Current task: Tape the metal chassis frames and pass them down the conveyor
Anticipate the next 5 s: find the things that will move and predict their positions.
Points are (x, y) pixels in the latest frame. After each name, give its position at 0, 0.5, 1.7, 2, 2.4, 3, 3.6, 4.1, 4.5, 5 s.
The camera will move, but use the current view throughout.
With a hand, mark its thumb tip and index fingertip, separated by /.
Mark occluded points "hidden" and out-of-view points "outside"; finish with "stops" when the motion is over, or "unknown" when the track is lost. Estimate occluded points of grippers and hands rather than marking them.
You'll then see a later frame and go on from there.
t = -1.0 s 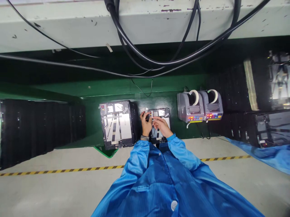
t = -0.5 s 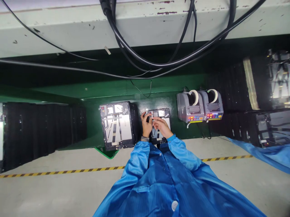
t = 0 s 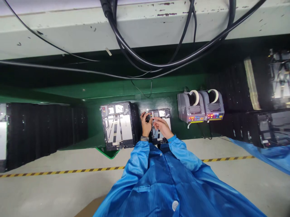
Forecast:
metal chassis frame: (160, 125) (160, 125) (160, 125) (160, 125) (160, 125) (160, 125) (160, 125) (161, 126) (133, 137) (115, 127)
left hand: (152, 118)/(151, 115) (152, 118)/(147, 114) (152, 118)/(151, 115) (152, 118)/(152, 115) (152, 118)/(153, 115) (151, 118)/(152, 115) (152, 116)/(152, 114) (161, 133)/(153, 124) (128, 145)/(116, 133) (109, 131)/(103, 124)
right hand: (156, 121)/(154, 118) (155, 116)/(156, 106) (155, 122)/(153, 119) (155, 121)/(153, 119) (155, 120)/(153, 119) (159, 122)/(153, 116) (160, 120)/(154, 118) (170, 132)/(169, 125) (152, 149)/(148, 136) (125, 141)/(130, 124)

